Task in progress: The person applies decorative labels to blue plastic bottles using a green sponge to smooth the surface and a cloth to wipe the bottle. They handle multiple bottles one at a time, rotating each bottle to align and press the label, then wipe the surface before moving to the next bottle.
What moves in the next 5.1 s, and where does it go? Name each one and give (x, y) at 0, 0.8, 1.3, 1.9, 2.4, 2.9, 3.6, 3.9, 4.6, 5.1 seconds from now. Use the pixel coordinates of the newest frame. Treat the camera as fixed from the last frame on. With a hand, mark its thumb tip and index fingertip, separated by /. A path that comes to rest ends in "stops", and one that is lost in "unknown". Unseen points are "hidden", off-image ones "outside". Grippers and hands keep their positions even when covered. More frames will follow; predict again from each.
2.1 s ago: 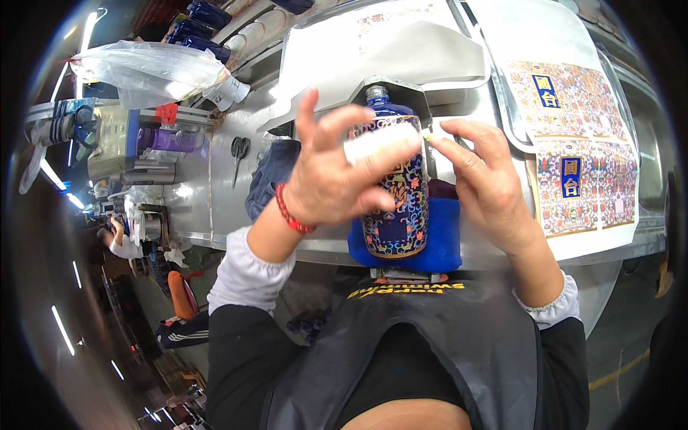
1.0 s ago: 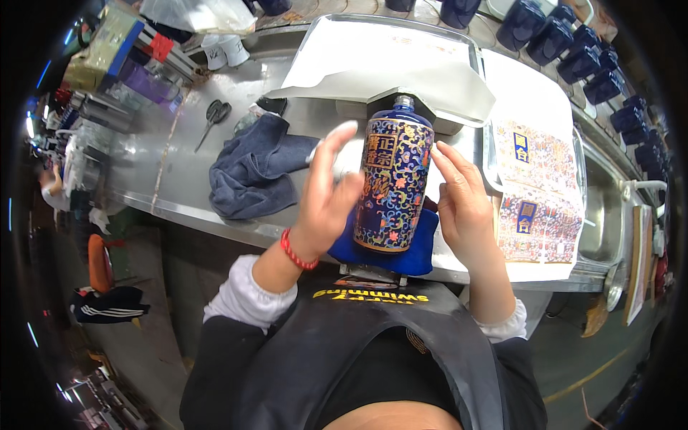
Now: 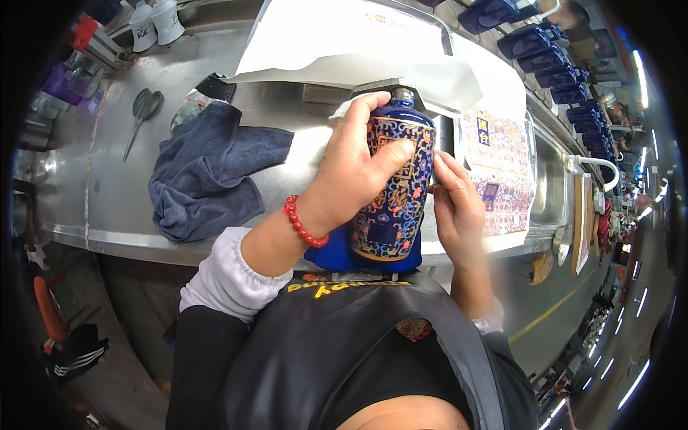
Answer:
blue bottle with ornate pattern: (393, 183) (393, 180) (392, 181) (388, 173) (391, 180) (393, 182) (391, 180) (384, 175) (384, 172) (395, 174)
flat green scraper: hidden (459, 176) (444, 174) (444, 155) (442, 154) (440, 153) (417, 243) (404, 246) (431, 200) (447, 172)
left hand: (399, 138)/(387, 101) (381, 130)/(383, 101) (382, 131)/(385, 101) (391, 274)/(408, 226) (388, 269)/(375, 155) (402, 225)/(410, 154) (379, 270)/(376, 211) (369, 243)/(343, 179) (375, 246)/(344, 170) (401, 278)/(411, 209)
right hand: (442, 186)/(431, 157) (431, 183)/(417, 163) (426, 186)/(416, 162) (438, 186)/(435, 153) (433, 177)/(427, 143) (431, 179)/(424, 147) (425, 223)/(426, 219) (418, 226)/(420, 218) (425, 218)/(429, 200) (446, 176)/(449, 162)

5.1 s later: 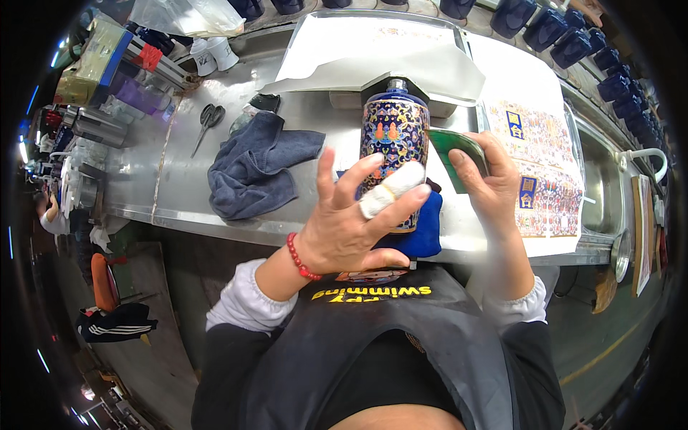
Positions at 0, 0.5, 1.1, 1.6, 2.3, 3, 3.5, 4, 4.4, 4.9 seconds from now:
flat green scraper: (456, 154) (455, 153) (434, 154) (434, 191) (449, 170) (437, 184) (436, 143) (434, 171) (430, 172) hidden
left hand: (411, 260)/(412, 185) (432, 234)/(403, 151) (394, 226)/(357, 148) (388, 238)/(367, 149) (400, 222)/(396, 162) (384, 236)/(360, 168) (386, 241)/(365, 164) (412, 256)/(387, 156) (415, 247)/(376, 147) (429, 230)/(391, 127)
right hand: (454, 156)/(457, 143) (447, 163)/(452, 146) (427, 184)/(418, 154) (431, 197)/(428, 176) (446, 169)/(449, 158) (423, 206)/(417, 179) (433, 158)/(429, 141) (438, 158)/(435, 146) (431, 160)/(431, 144) (426, 168)/(417, 128)

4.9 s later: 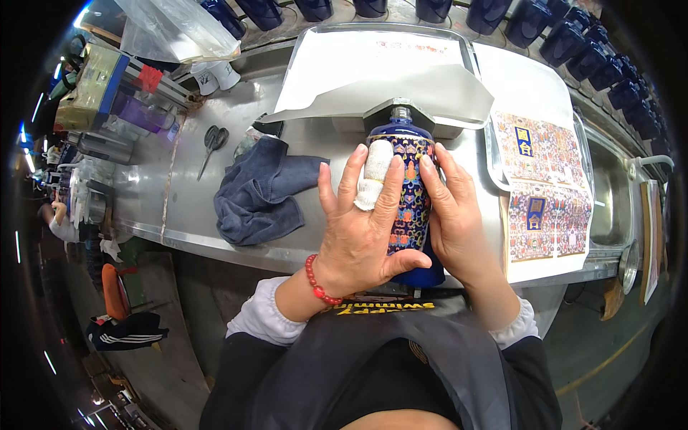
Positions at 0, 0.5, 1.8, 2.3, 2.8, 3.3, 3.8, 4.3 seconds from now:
flat green scraper: hidden hidden (452, 152) (452, 158) (395, 269) (413, 257) (454, 256) hidden
left hand: (432, 267)/(395, 161) (426, 232)/(388, 140) (412, 224)/(389, 131) (406, 249)/(397, 165) (391, 261)/(361, 194) (396, 262)/(365, 188) (397, 262)/(359, 190) (360, 223)/(355, 175)
right hand: (431, 197)/(421, 159) (440, 185)/(421, 139) (446, 167)/(448, 139) (447, 177)/(448, 156) (416, 249)/(403, 238) (432, 263)/(423, 256) (445, 260)/(450, 242) (424, 254)/(441, 215)

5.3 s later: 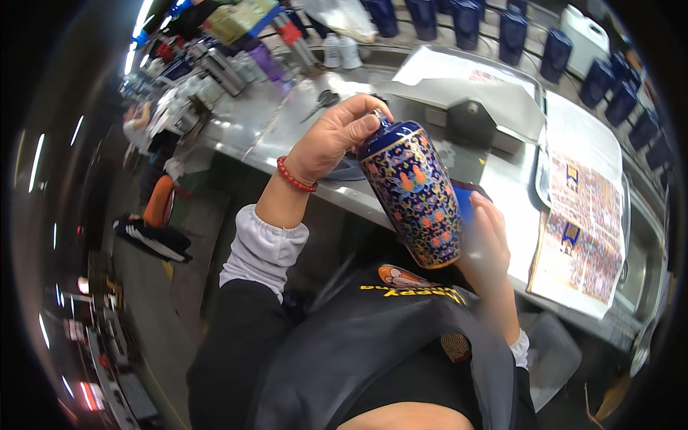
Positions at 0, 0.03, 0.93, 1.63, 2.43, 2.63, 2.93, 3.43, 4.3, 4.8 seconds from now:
blue bottle with ornate pattern: (412, 191) (407, 193) (342, 193) (270, 227) (258, 266) (272, 273) (298, 275) (320, 285) hidden hidden
glossy blue bottle: hidden hidden hidden hidden hidden hidden hidden hidden (466, 24) (528, 48)
left hand: (375, 116)/(389, 116) (368, 118)/(381, 117) (289, 127)/(299, 128) (215, 205)/(226, 203) (256, 265)/(251, 267) (270, 273)/(266, 275) (298, 274)/(292, 278) (324, 285)/(316, 289) (337, 264)/(333, 255) (353, 167)/(356, 160)
right hand: (443, 240)/(477, 205) (442, 240)/(475, 206) (406, 226)/(415, 181) (316, 240)/(318, 192) (309, 181)/(291, 169) (315, 177)/(294, 166) (311, 179)/(292, 167) (312, 179)/(292, 168) (488, 40)/(484, 30) (532, 21)/(538, 20)

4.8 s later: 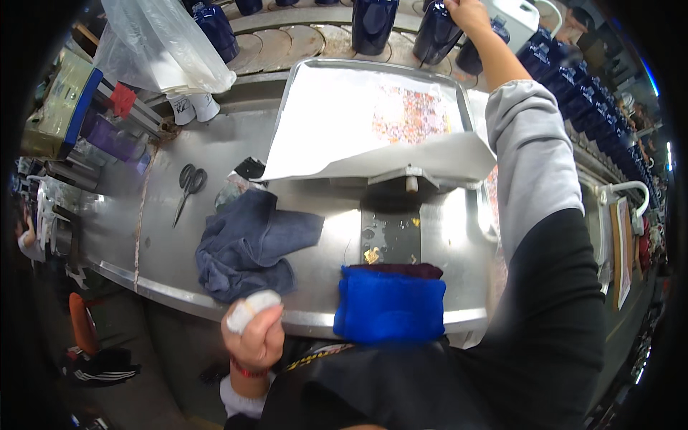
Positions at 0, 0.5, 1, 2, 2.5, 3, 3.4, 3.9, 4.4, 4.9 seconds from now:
glossy blue bottle: (436, 33) (540, 226) (403, 260) (413, 260) (405, 262) (401, 262) (398, 261) (395, 261) (395, 262) (405, 262)
ornate decal with blue nameplate: (514, 202) (514, 202) (514, 202) (514, 202) (506, 190) (501, 180) (492, 156) (493, 138) (503, 113) (530, 115)
left hand: (277, 311)/(278, 304) (492, 294)/(484, 209) (405, 242)/(422, 238) (385, 215)/(429, 211) (412, 327)/(365, 243) (413, 335)/(353, 248) (409, 338)/(348, 253) (404, 346)/(347, 259) (403, 346)/(348, 259) (410, 337)/(374, 261)
right hand: (447, 1)/outside (606, 165)/(588, 155) (453, 211)/(426, 184) (426, 316)/(453, 244) (498, 221)/(494, 203) (501, 157)/(504, 138) (492, 137)/(498, 113) (495, 121)/(500, 89) (509, 99)/(512, 92) (550, 96)/(552, 88)

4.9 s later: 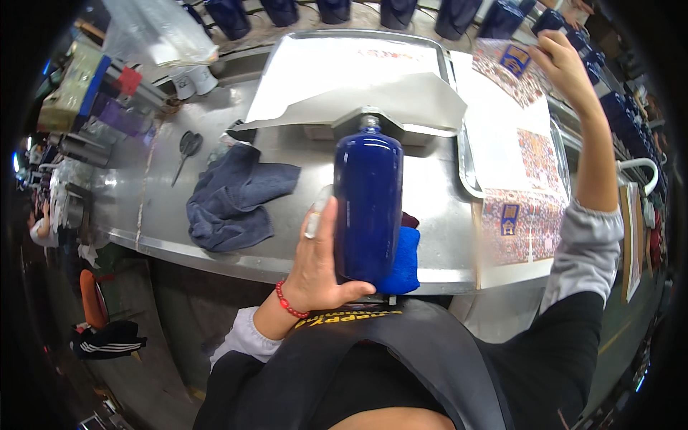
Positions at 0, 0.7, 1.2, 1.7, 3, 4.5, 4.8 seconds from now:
ornate decal with blue nameplate: (511, 68) (502, 131) (503, 156) (389, 267) (368, 204) stops
left hand: (377, 287)/(334, 198) (373, 269)/(328, 195) (371, 277)/(332, 194) (339, 243)/(393, 209) (330, 165)/(318, 131) (355, 265)/(332, 159) (359, 288)/(336, 183)
right hand: (531, 48)/(534, 43) (517, 116)/(523, 114) (529, 137)/(549, 134) (411, 221)/(441, 210) (417, 169)/(420, 139) (388, 263)/(404, 164) (392, 260)/(408, 159)

